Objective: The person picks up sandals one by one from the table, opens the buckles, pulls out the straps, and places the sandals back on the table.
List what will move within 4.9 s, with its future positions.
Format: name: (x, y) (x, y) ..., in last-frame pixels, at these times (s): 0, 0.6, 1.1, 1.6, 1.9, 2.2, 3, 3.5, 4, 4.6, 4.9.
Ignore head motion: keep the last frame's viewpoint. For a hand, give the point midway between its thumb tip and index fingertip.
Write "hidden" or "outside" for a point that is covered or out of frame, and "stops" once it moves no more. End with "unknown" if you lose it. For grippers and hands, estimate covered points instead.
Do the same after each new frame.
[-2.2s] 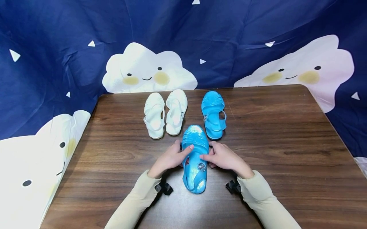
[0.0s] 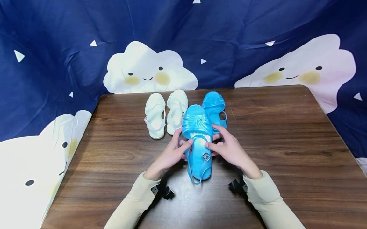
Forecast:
blue sandal: (198, 142) (201, 141) (206, 138) (216, 130) (224, 128) (230, 128) (242, 128) (243, 129) (246, 131) (247, 136) (247, 139)
left hand: (193, 133) (196, 133) (200, 134) (210, 133) (218, 133) (222, 132) (236, 132) (241, 135) (242, 136) (242, 139) (242, 139)
right hand: (212, 135) (215, 134) (220, 131) (232, 125) (239, 123) (244, 122) (256, 122) (260, 123) (262, 126) (261, 131) (261, 133)

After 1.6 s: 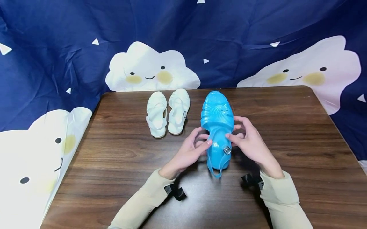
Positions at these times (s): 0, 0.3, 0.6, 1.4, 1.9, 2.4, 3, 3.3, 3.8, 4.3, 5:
blue sandal: (218, 130) (226, 129) (232, 128) (243, 129) (245, 130) (248, 131) (249, 137) (248, 139) stops
left hand: (212, 133) (219, 134) (224, 133) (237, 133) (242, 136) (244, 137) (244, 139) (244, 140) (244, 141) (244, 143) (248, 152)
right hand: (234, 126) (241, 124) (246, 123) (258, 123) (263, 124) (264, 127) (263, 132) (262, 134) (261, 137) (261, 136) (259, 141)

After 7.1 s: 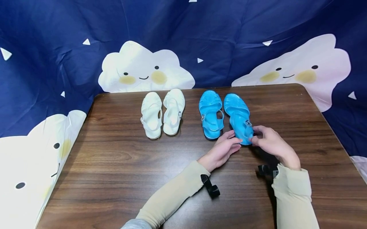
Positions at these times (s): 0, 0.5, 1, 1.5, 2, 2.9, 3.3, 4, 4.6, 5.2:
left hand: (242, 135) (243, 134) (244, 132) (244, 132) (244, 133) (236, 151) (211, 134) (175, 112) stops
right hand: (254, 134) (253, 131) (253, 130) (252, 128) (252, 128) (259, 126) (257, 122) (219, 125) (188, 118) (183, 116)

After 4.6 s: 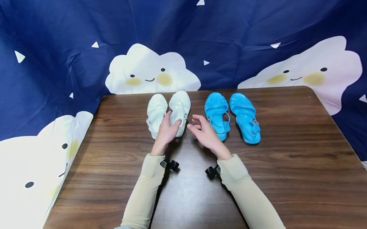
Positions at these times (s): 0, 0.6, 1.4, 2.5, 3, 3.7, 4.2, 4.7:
white sandal: (179, 113) (180, 114) (181, 114) (182, 116) (183, 118) (183, 120) (183, 123) (183, 125)
left hand: (180, 114) (180, 115) (182, 117) (184, 120) (185, 120) (185, 120) (186, 122) (186, 124)
right hand: (194, 120) (189, 117) (192, 116) (194, 119) (193, 119) (194, 122) (194, 125) (193, 127)

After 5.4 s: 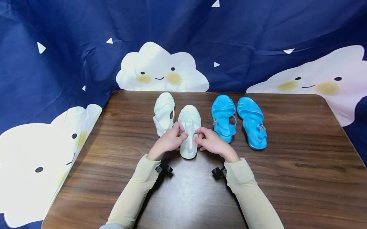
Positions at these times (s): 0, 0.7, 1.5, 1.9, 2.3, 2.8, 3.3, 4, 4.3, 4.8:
white sandal: (189, 132) (189, 140) (189, 144) stops
left hand: (189, 134) (191, 146) (190, 150) (196, 147) stops
right hand: (198, 136) (199, 145) (200, 151) (201, 150) (202, 152) stops

